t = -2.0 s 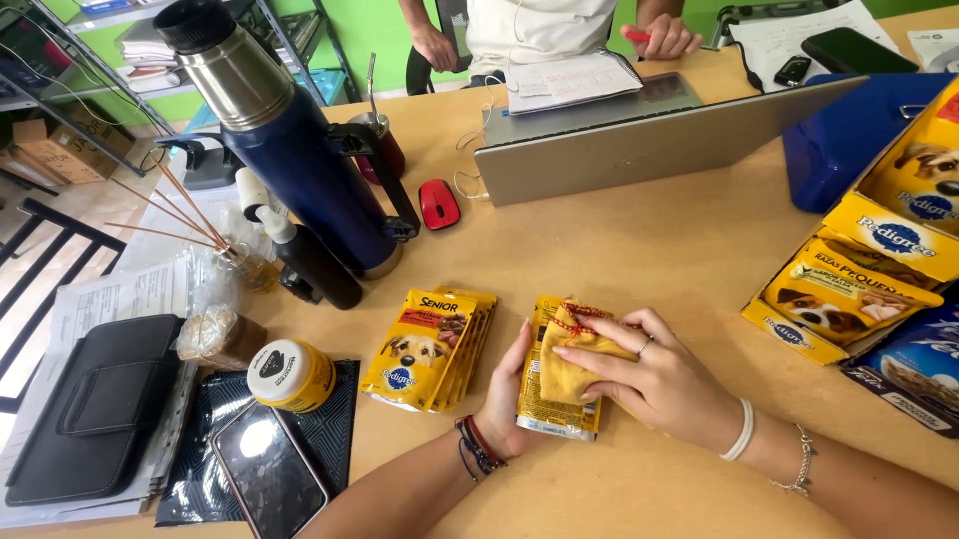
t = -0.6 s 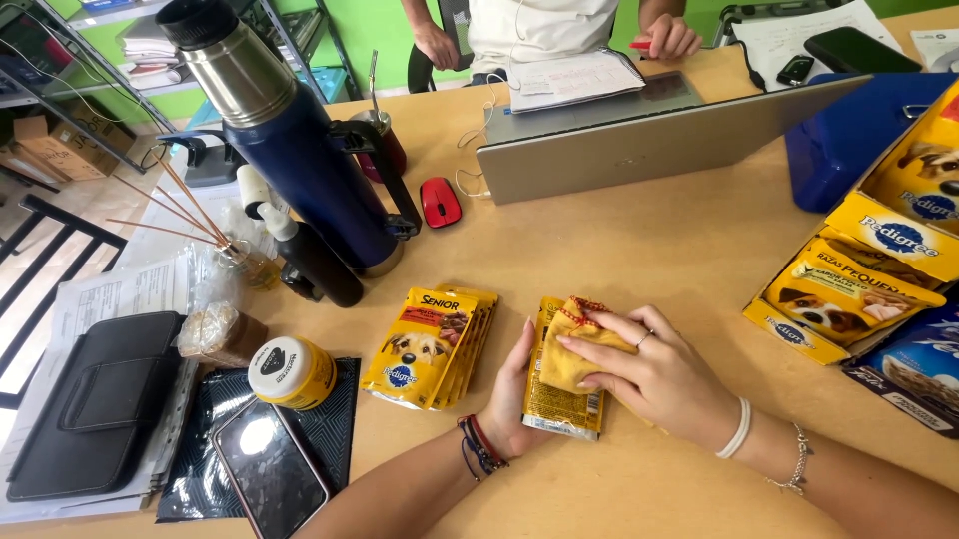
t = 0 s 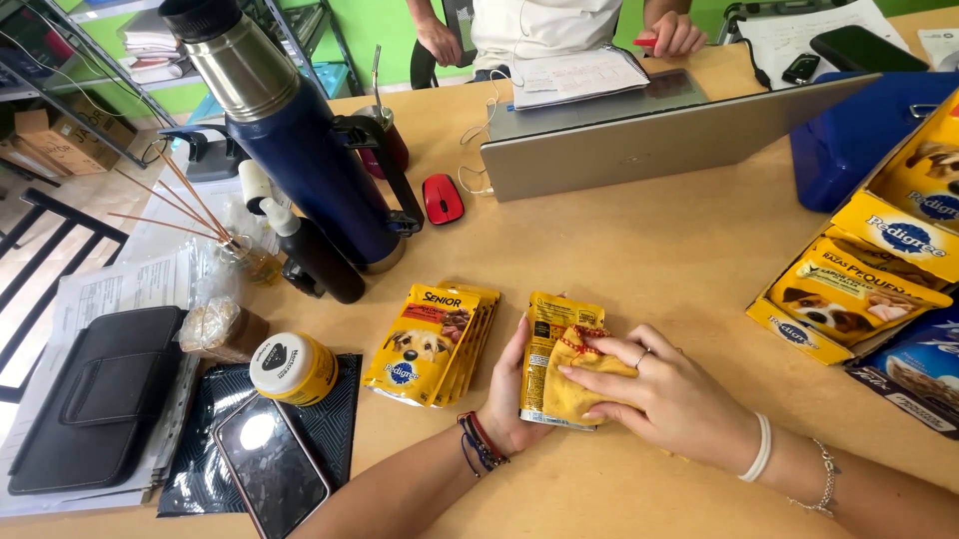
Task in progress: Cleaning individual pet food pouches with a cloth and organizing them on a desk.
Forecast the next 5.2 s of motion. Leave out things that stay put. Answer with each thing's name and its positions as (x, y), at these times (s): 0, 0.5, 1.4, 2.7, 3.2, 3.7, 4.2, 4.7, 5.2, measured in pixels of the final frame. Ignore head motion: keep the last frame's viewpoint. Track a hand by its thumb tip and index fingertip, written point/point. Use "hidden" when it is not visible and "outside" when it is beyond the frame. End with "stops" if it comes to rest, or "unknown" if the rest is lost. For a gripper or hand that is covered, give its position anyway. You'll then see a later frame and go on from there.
yellow cloth with red stitching: (580, 377) (573, 375) (581, 388) (614, 431) (615, 431) (614, 434) stops
yellow Pedigree Senior pouch: (560, 359) (573, 371) (564, 364) (428, 351) stops
left hand: (529, 318)/(590, 323) (537, 319)/(602, 338) (532, 320)/(599, 333) (464, 353)/(421, 322) (478, 354)/(430, 327) (489, 358)/(436, 321) (484, 358)/(434, 321) (490, 366)/(435, 303) (491, 366)/(434, 304)
right hand: (590, 410)/(566, 371) (575, 409)/(551, 369) (585, 426)/(564, 381) (639, 475)/(597, 433) stops

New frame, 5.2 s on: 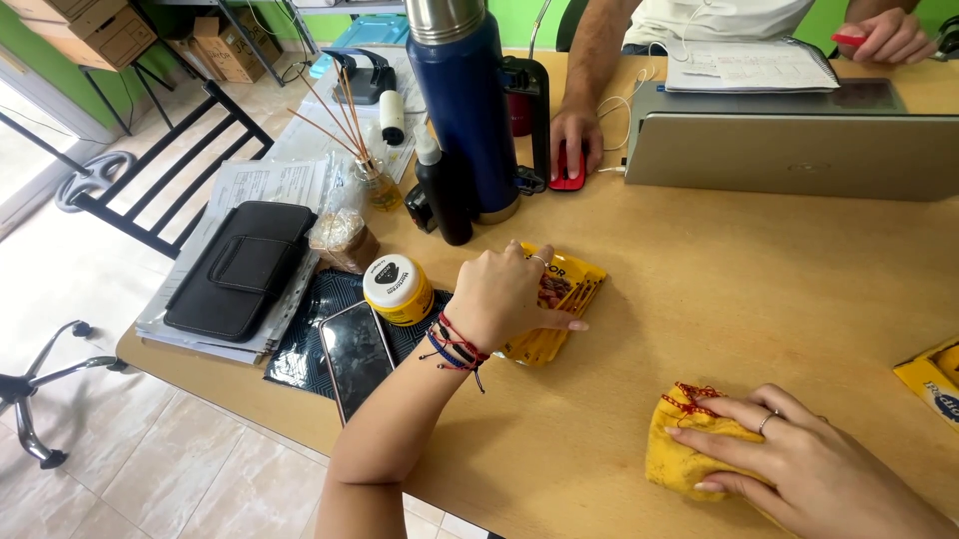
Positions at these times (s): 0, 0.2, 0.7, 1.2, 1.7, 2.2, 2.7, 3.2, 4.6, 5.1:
yellow cloth with red stitching: (697, 442) (696, 442) (696, 444) (696, 446) (696, 448) (694, 448) (694, 447) (707, 467) (678, 431) (691, 438)
yellow Pedigree Senior pouch: (530, 305) (530, 305) (529, 305) (530, 305) (529, 306) (528, 305) (532, 294) (640, 324) (633, 309) (633, 309)
left hand: (589, 331)/(543, 258) (588, 329)/(542, 259) (581, 345)/(566, 216) (585, 341)/(567, 213) (587, 310)/(552, 192) (573, 326)/(563, 212) (562, 306)/(552, 187) (666, 358)/(645, 256) outside outside
right hand: (707, 481)/(677, 435) (708, 482)/(675, 434) (706, 486)/(673, 434) (706, 488)/(673, 435) (706, 490)/(673, 439) (703, 491)/(671, 437) (703, 489)/(672, 436) (715, 514)/(681, 461) (679, 454)/(662, 416) (676, 445)/(671, 420)

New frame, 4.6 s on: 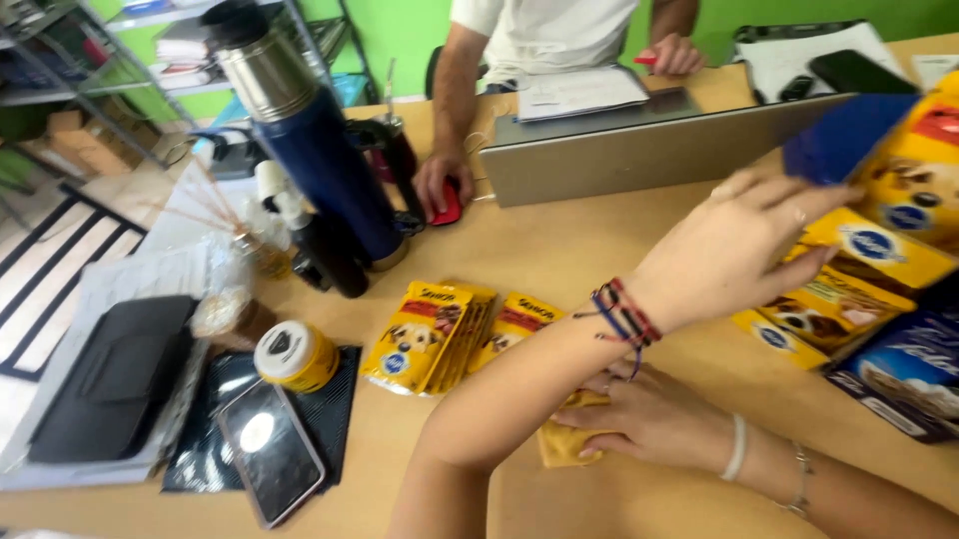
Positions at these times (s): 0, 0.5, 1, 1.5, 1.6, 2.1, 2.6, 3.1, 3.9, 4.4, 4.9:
yellow cloth with red stitching: (572, 430) (586, 432) (592, 429) (584, 433) (577, 430) (566, 418) (570, 453) (583, 442) (596, 341) (632, 351) (592, 368)
yellow Pedigree Senior pouch: (917, 172) (917, 172) (957, 181) outside outside (701, 286) (625, 329) (619, 327) (605, 341) stops
left hand: (833, 250)/(861, 188) (941, 143)/(954, 90) outside/(943, 104) outside outside (710, 239)/(681, 241) (617, 301)/(595, 299) (620, 334)/(631, 323) (545, 288)/(631, 305) (545, 292)/(629, 305) (543, 293)/(634, 319)
right hand: (578, 450)/(557, 420) (574, 443)/(567, 420) (573, 443)/(564, 423) (572, 445)/(563, 418) (573, 443)/(562, 418) (584, 459)/(553, 416) (586, 492)/(550, 458) (601, 486)/(564, 444) (607, 367)/(577, 332) (645, 380)/(612, 344) (611, 400)/(574, 372)

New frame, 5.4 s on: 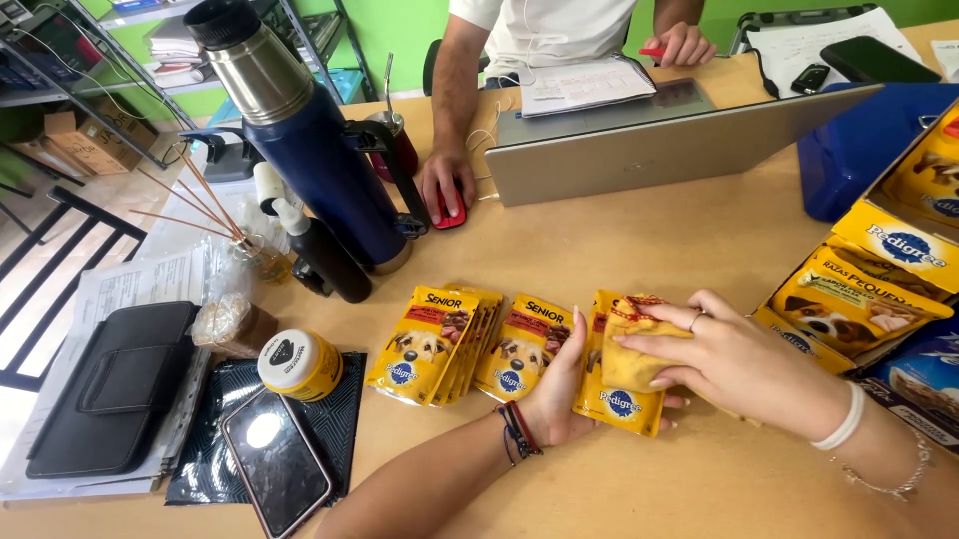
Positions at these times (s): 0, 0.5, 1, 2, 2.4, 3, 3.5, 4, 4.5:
yellow cloth with red stitching: (641, 344) (644, 392) (615, 384) (639, 391) (618, 375) (667, 370) (631, 373) (620, 395) (612, 354)
yellow Pedigree Senior pouch: (622, 364) (619, 355) (622, 354) (617, 354) (621, 355) (627, 362) (615, 373) (596, 348) (595, 366)
left hand: (574, 308)/(667, 335) (575, 309)/(652, 329) (573, 306)/(653, 332) (580, 310)/(656, 330) (574, 309)/(648, 329) (597, 321)/(639, 327) (610, 338)/(666, 341) (576, 323)/(639, 326) (579, 322)/(628, 323)
right hand: (659, 367)/(618, 342) (663, 430)/(627, 394) (650, 401)/(594, 382) (658, 421)/(618, 392) (637, 397)/(597, 374) (686, 396)/(642, 358) (657, 397)/(607, 383) (656, 399)/(602, 407) (641, 368)/(592, 356)

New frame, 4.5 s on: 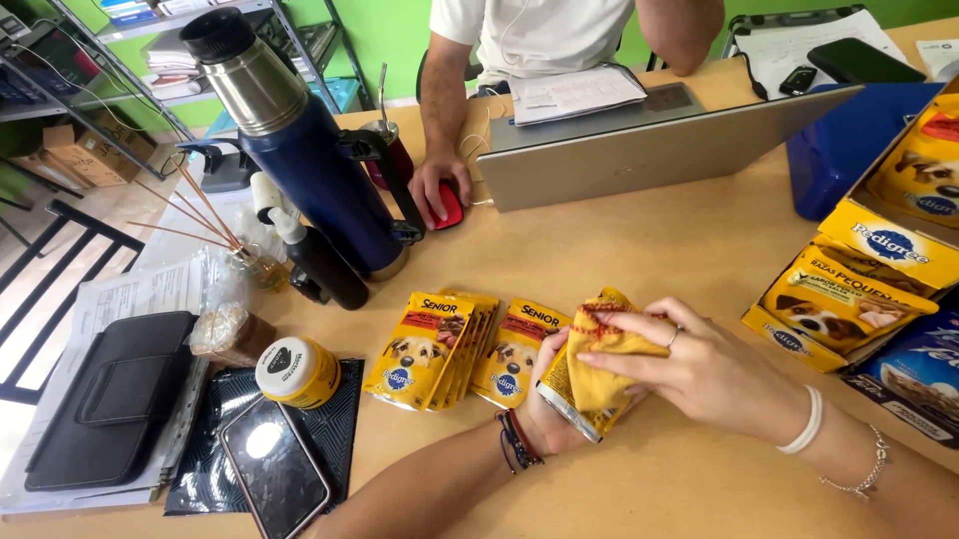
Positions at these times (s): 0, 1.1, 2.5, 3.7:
yellow cloth with red stitching: (607, 356) (601, 396) (598, 392) (629, 439)
yellow Pedigree Senior pouch: (590, 368) (592, 353) (592, 347) (577, 347)
left hand: (574, 325)/(622, 325) (572, 320)/(634, 330) (566, 321)/(626, 322) (607, 349)/(608, 282)
right hand: (636, 370)/(587, 358) (620, 411)/(578, 404) (628, 411)/(577, 392) (647, 454)/(598, 426)

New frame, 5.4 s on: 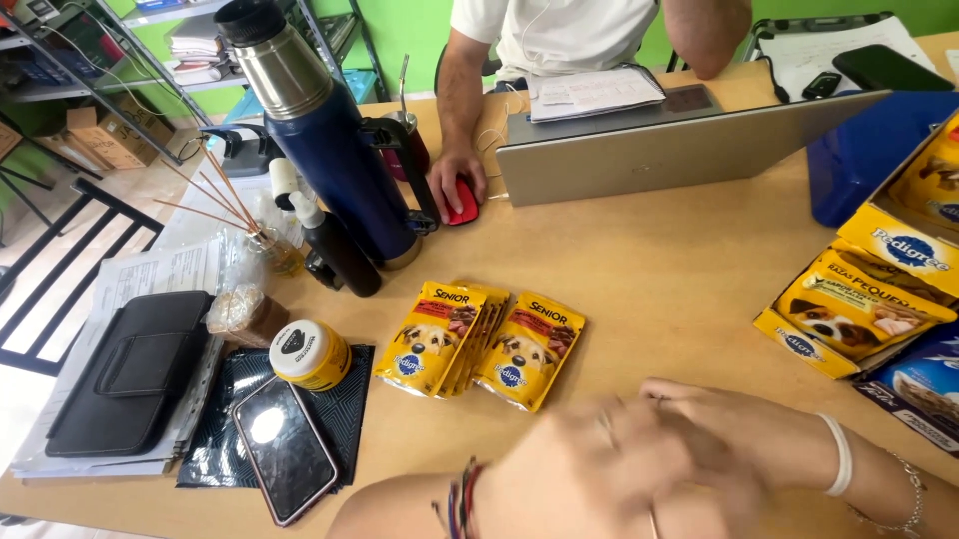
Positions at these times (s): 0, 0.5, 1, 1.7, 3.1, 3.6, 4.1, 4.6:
yellow cloth with red stitching: hidden (615, 460) (599, 425) (625, 472) (652, 532) (670, 459) (689, 381) (677, 397)
yellow Pedigree Senior pouch: (932, 177) (932, 177) (932, 177) (932, 177) (662, 371) (660, 382) (656, 379) (651, 376)
right hand: (653, 475)/(606, 456) (640, 483)/(597, 463) (649, 467)/(603, 471) (650, 493)/(607, 470) (597, 534)/(536, 513) unknown

